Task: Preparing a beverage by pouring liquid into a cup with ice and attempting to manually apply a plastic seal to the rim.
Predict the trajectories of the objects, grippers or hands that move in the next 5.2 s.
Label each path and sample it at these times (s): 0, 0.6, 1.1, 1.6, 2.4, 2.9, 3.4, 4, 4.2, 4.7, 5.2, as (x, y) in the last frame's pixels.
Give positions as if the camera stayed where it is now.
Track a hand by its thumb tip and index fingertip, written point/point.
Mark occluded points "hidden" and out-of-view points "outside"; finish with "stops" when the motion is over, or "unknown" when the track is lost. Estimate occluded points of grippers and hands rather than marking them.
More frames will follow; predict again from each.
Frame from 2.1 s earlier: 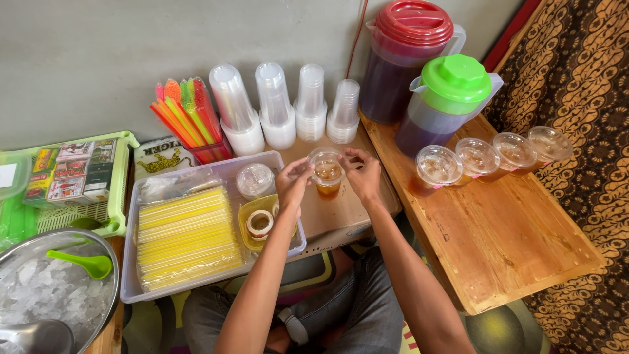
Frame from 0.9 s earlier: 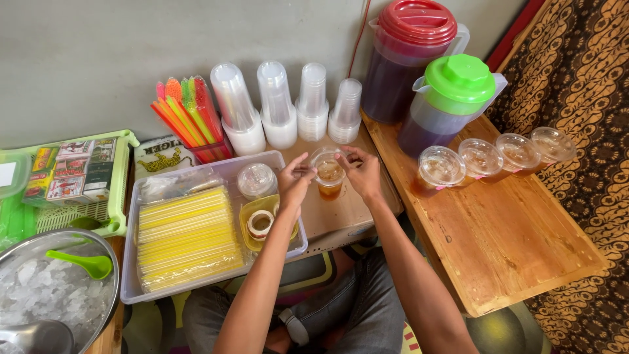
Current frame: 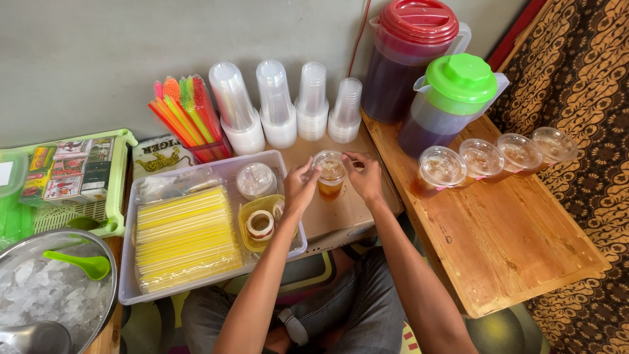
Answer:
left hand: (319, 168)/(311, 157) (335, 185)/(319, 157) (334, 184)/(321, 158) (328, 185)/(321, 158) (324, 184)/(334, 171) (325, 187)/(324, 184) (329, 189)/(324, 185) (318, 171)/(309, 158) (315, 170)/(311, 162) (321, 175)/(321, 176) (312, 173)/(316, 177)
right hand: (342, 156)/(342, 151) (340, 160)/(341, 152) (341, 187)/(338, 161) (340, 182)/(340, 159) (338, 182)/(334, 176) (340, 182)/(334, 178) (335, 183)/(333, 177) (347, 165)/(352, 158) (347, 165)/(348, 163) (347, 159)/(350, 170) (348, 158)/(348, 175)

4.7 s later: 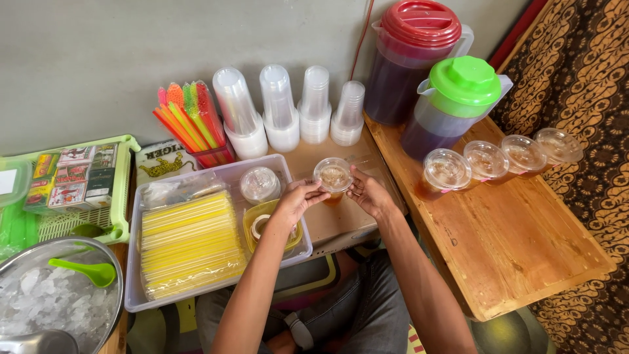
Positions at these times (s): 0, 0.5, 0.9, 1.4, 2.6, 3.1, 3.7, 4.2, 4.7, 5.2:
left hand: (322, 180)/(322, 182) (314, 179)/(317, 183) (311, 177)/(310, 175) (326, 176)/(322, 166) (318, 173)/(317, 184) (322, 177)/(312, 170) (319, 182)/(309, 165) (320, 179)/(314, 160) (327, 187)/(323, 179) (331, 189)/(329, 175)
right hand: (348, 165)/(351, 176) (349, 164)/(349, 180) (349, 165)/(350, 175) (347, 186)/(347, 168) (343, 168)/(348, 183) (338, 181)/(343, 185) (344, 175)/(348, 192) (346, 184)/(350, 167) (345, 179)/(343, 168) (342, 183)/(338, 173)

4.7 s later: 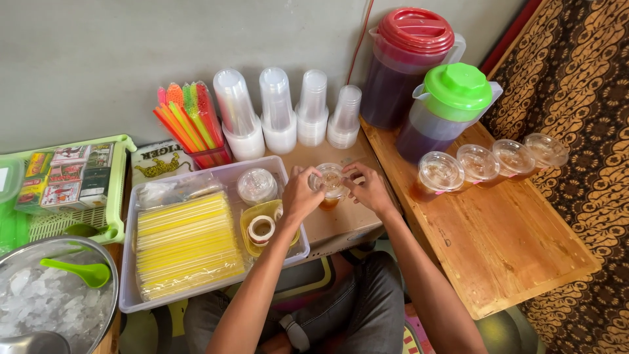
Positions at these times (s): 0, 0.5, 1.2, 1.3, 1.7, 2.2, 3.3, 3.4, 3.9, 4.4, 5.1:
left hand: (324, 188)/(321, 181) (329, 191)/(326, 176) (326, 178)/(311, 168) (320, 175)/(313, 175) (306, 177)/(311, 184) (307, 172)/(313, 188) (322, 181)/(316, 190) (322, 180)/(316, 189) (317, 173)/(314, 186) (317, 175)/(311, 168) (320, 180)/(313, 164)
right hand: (343, 181)/(340, 170) (339, 184)/(335, 175) (341, 180)/(344, 180) (342, 179)/(345, 182) (346, 178)/(346, 185) (348, 181)/(348, 185) (343, 180)/(344, 186) (344, 180)/(344, 186) (344, 179)/(344, 186) (344, 190)/(347, 171) (342, 175)/(343, 170)

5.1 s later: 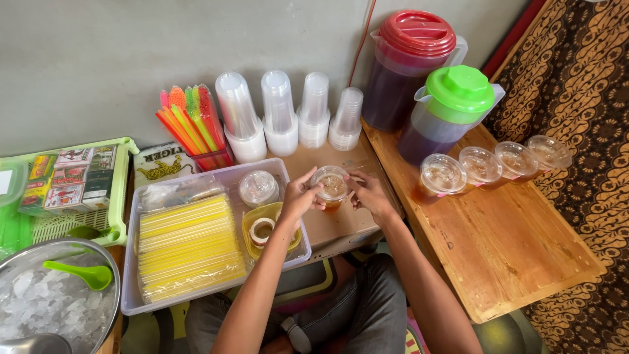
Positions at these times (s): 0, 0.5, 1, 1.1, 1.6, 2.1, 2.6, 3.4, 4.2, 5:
left hand: (321, 184)/(315, 167) (317, 182)/(316, 168) (319, 182)/(319, 170) (322, 183)/(322, 170) (318, 182)/(317, 169) (320, 183)/(318, 174) (313, 182)/(308, 173) (326, 182)/(315, 172) (336, 187)/(326, 172) (334, 187)/(325, 178)
right hand: (344, 179)/(345, 173) (332, 181)/(337, 166) (320, 209)/(331, 168) (318, 211)/(331, 169) (321, 203)/(336, 167) (321, 201)/(341, 165) (331, 187)/(342, 166) (346, 178)/(349, 179) (335, 188)/(344, 195) (340, 184)/(350, 188)

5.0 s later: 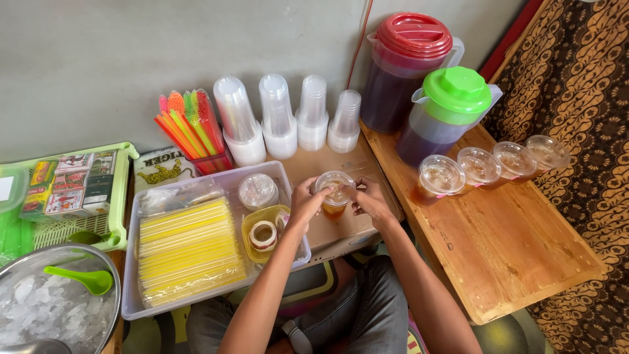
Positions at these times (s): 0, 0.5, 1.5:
right hand: (339, 186)/(348, 190) (340, 185)/(346, 191) (349, 180)/(351, 176)

